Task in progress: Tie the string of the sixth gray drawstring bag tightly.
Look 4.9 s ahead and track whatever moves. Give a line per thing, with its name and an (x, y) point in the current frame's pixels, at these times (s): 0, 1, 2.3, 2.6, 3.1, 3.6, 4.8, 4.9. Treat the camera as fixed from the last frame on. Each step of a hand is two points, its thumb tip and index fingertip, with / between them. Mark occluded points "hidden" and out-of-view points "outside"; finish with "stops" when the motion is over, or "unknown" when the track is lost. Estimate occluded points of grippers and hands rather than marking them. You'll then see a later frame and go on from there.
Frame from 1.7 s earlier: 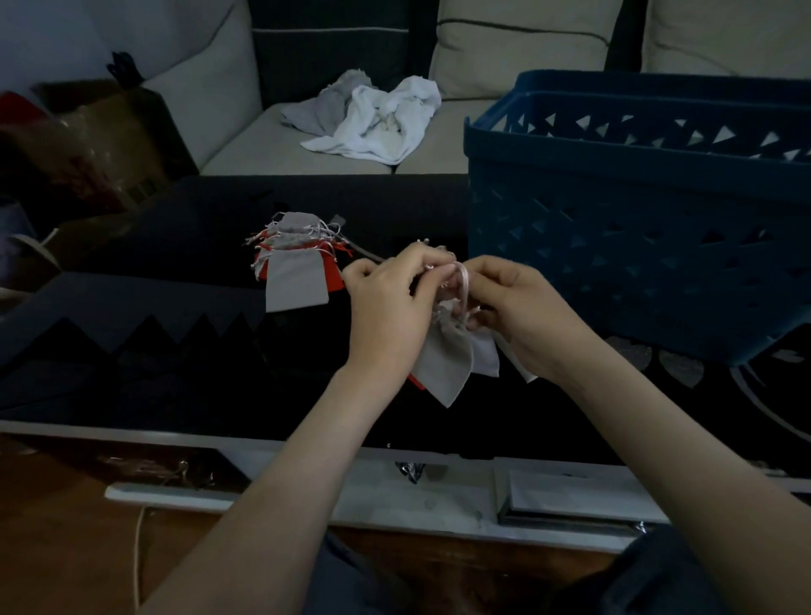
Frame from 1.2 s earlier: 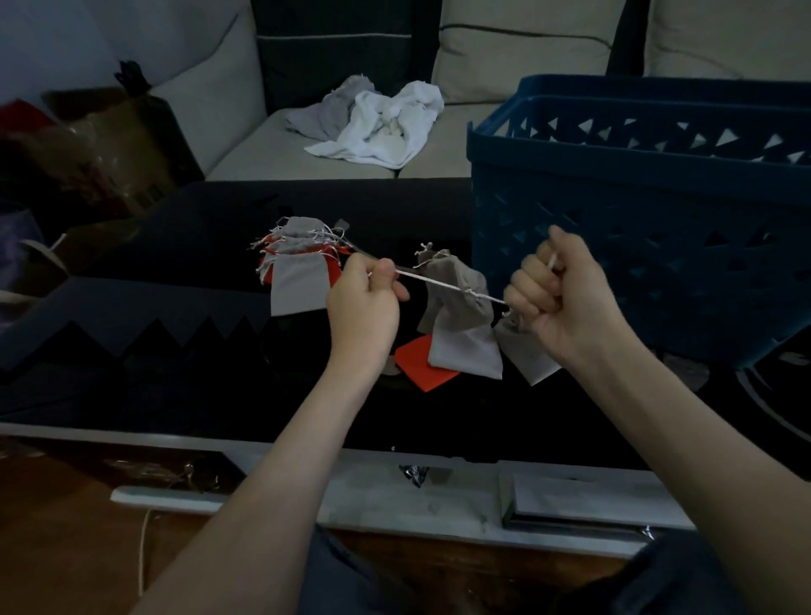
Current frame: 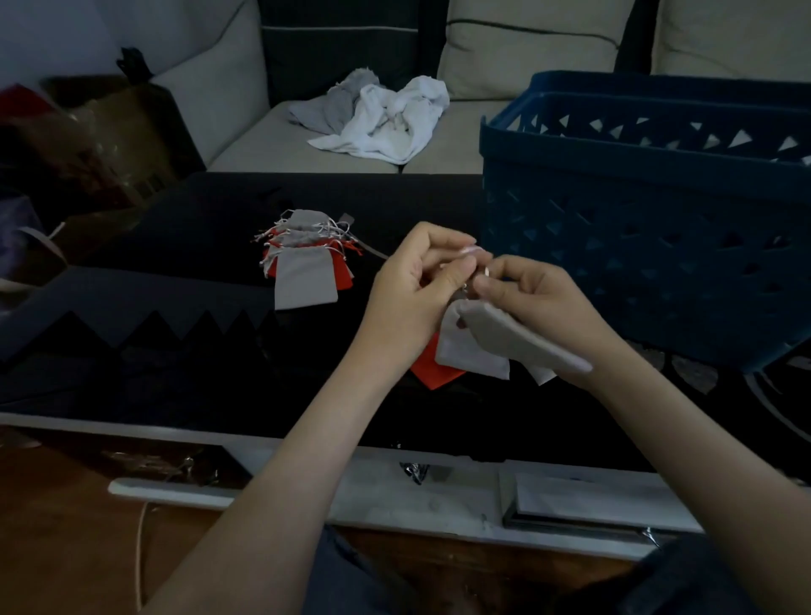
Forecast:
gray drawstring bag: (513, 337) (498, 363) (473, 359) (472, 360) (467, 354) (486, 368) (481, 349) (485, 359)
left hand: (466, 262)/(475, 248) (478, 282)/(490, 302) (469, 275)/(479, 281) (460, 280)/(481, 290) (474, 270)/(478, 284) (470, 281)/(487, 298) (484, 277)/(495, 284) (482, 281)/(493, 285)
right hand: (471, 277)/(464, 291) (481, 269)/(487, 274) (485, 289)/(467, 291) (475, 287)/(466, 263) (484, 277)/(472, 281) (489, 277)/(486, 277) (481, 290)/(484, 308) (480, 293)/(480, 309)

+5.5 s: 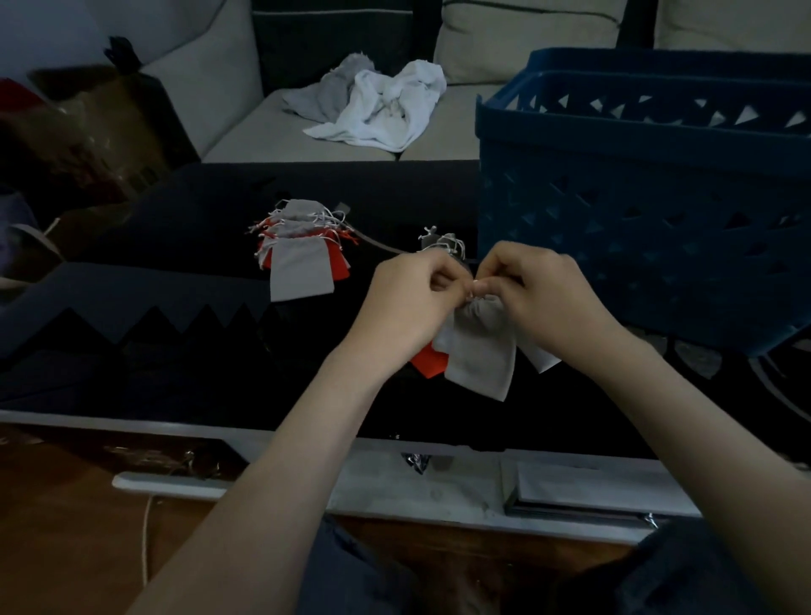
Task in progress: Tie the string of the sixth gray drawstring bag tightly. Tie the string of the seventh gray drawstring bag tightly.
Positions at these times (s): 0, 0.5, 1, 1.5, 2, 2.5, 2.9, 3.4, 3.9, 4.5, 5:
gray drawstring bag: (483, 349) (473, 330) (479, 314) (473, 301) (474, 295) (493, 316) stops
gray drawstring bag: (302, 268) (302, 268) (302, 268) (302, 268) (302, 268) (302, 268) (294, 254) (389, 246) (486, 280) (503, 278) (460, 310)
left hand: (474, 281)/(472, 285) (460, 277)/(463, 273) (464, 274)/(457, 274) (457, 260)/(452, 268) (398, 286)/(394, 268) (325, 285)/(325, 283) (320, 276)/(325, 264) (424, 262)/(418, 274) (426, 209)/(453, 268) (459, 212)/(492, 220) (424, 239)/(450, 254)
right hand: (473, 281)/(480, 288) (501, 250)/(475, 255) (485, 262)/(483, 278) (487, 243)/(479, 262) (475, 271)/(463, 240) (363, 300)/(348, 282) (363, 264)/(359, 278) (407, 251)/(393, 245) (502, 258)/(496, 218) (581, 197)/(532, 206) (510, 252)/(491, 246)

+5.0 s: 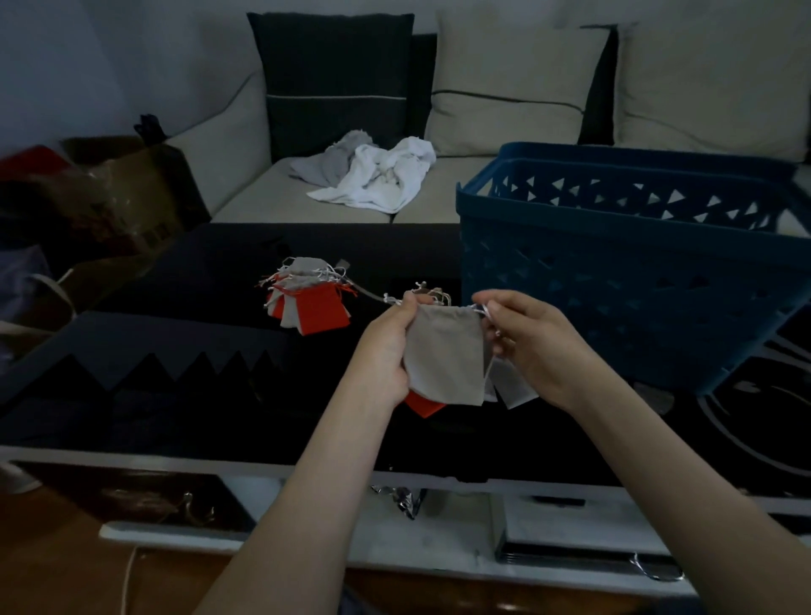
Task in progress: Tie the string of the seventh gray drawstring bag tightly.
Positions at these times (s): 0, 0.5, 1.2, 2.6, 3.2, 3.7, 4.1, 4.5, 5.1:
gray drawstring bag: (445, 354) (424, 356) (399, 368) (428, 376) (446, 383) (447, 380) (446, 374) (492, 339) (446, 380)
left hand: (415, 294)/(436, 307) (391, 293)/(416, 307) (383, 278)/(410, 304) (446, 289)/(455, 315) (440, 301)/(437, 304) (464, 296)/(460, 303) (448, 296)/(452, 300) (410, 288)/(415, 321) (442, 291)/(454, 285)
right hand: (484, 305)/(469, 300) (460, 322)/(455, 304) (484, 291)/(473, 301) (458, 296)/(455, 272) (459, 315)/(453, 297) (458, 312)/(442, 319) (466, 308)/(454, 283) (532, 262)/(548, 233) (453, 321)/(447, 325)

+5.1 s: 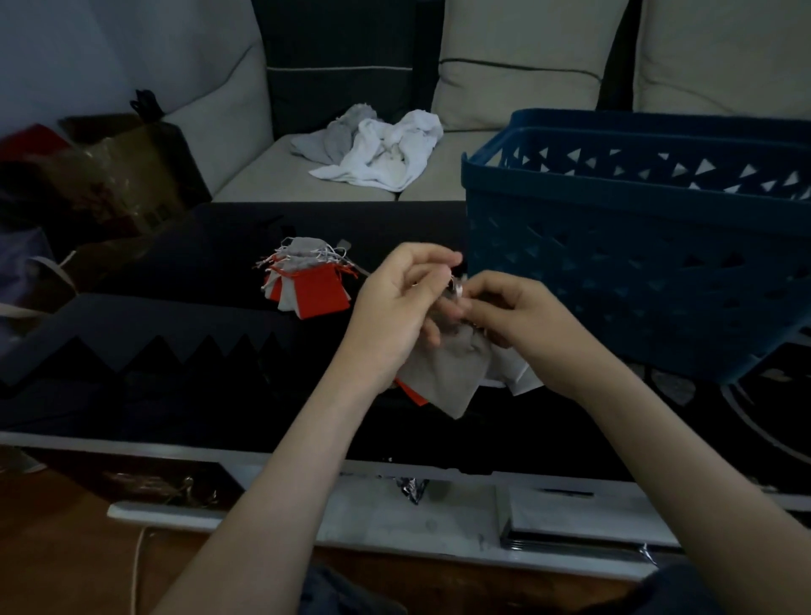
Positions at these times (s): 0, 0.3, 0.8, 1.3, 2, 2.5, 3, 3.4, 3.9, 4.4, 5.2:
gray drawstring bag: (449, 368) (446, 352) (459, 358) (476, 365) (443, 351) (448, 379) (453, 382) (471, 362) (463, 360) (456, 369) (450, 366)
left hand: (444, 271)/(457, 265) (447, 283)/(443, 252) (451, 292)/(462, 301) (474, 296)/(480, 315) (448, 281)/(471, 286) (442, 291)/(453, 271) (455, 299)/(474, 310) (472, 300)/(488, 294) (450, 286)/(472, 302) (451, 294)/(475, 303) (453, 281)/(470, 285)
right hand: (456, 305)/(449, 308) (456, 295)/(456, 303) (461, 301)/(465, 300) (461, 287)/(459, 283) (460, 304)/(450, 308) (474, 286)/(483, 323) (457, 308)/(460, 297) (469, 296)/(463, 286) (465, 281)/(459, 308) (466, 300)/(464, 312) (453, 298)/(449, 314)

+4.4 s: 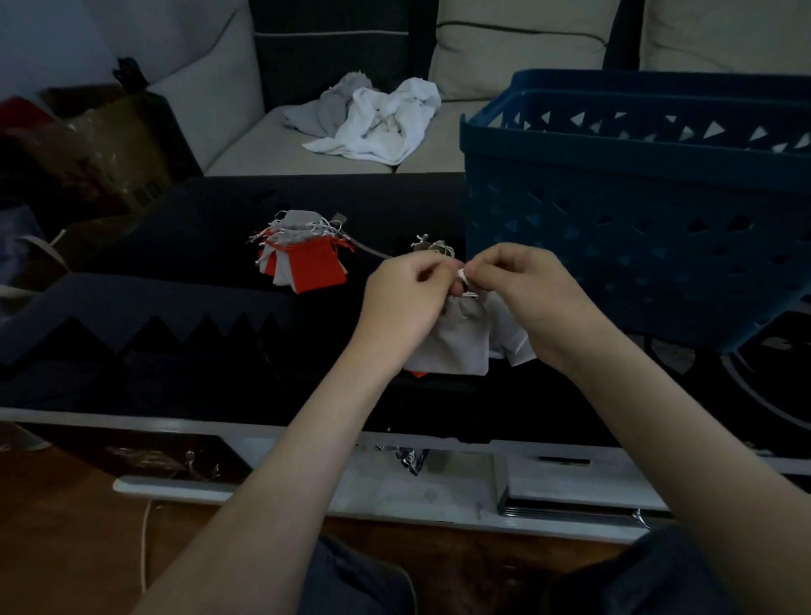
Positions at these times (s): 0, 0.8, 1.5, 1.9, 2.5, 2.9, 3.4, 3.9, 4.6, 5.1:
gray drawstring bag: (455, 339) (449, 334) (479, 341) (488, 331) (490, 327) (499, 321) (478, 324) (488, 309) (469, 304) (492, 313)
left hand: (449, 261)/(474, 271) (452, 248)/(470, 250) (464, 280)/(469, 283) (460, 287)/(464, 289) (465, 265)/(466, 260) (472, 260)/(471, 258) (465, 253)/(451, 247) (441, 252)/(436, 263) (412, 264)/(407, 272) (343, 278)/(335, 273)
right hand: (466, 268)/(463, 280) (452, 266)/(448, 281) (464, 285)/(468, 293) (469, 277)/(473, 288) (471, 261)/(455, 265) (473, 258)/(468, 266) (472, 260)/(463, 269) (490, 254)/(489, 263) (476, 279)/(484, 251) (399, 277)/(387, 260)

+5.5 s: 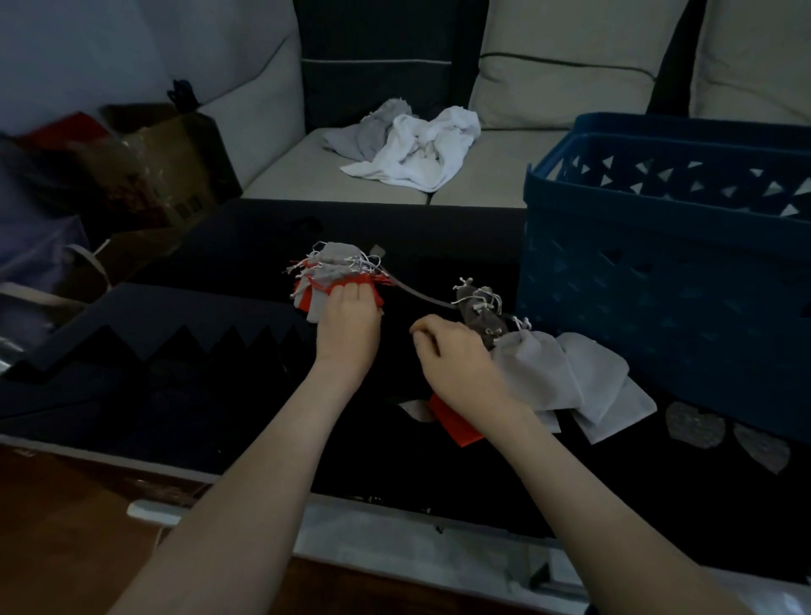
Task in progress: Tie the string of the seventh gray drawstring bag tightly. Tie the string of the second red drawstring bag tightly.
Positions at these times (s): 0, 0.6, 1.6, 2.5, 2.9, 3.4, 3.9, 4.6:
red drawstring bag: (356, 285) (497, 338) (508, 403) (533, 413) (525, 419) (495, 421) (531, 391) (477, 407)
left hand: (361, 314)/(361, 314) (475, 329)/(477, 356) (477, 310)/(503, 352) (495, 312)/(517, 367) (517, 343)/(532, 345) (514, 333)/(507, 338) (484, 322)/(480, 336) (496, 319)/(505, 311)
right hand: (419, 330)/(408, 332) (494, 308)/(484, 304) (552, 304)/(536, 283) (512, 344)/(515, 329) (536, 343)/(525, 307) (521, 346)/(492, 339) (567, 303)/(568, 296) (487, 354)/(475, 347)

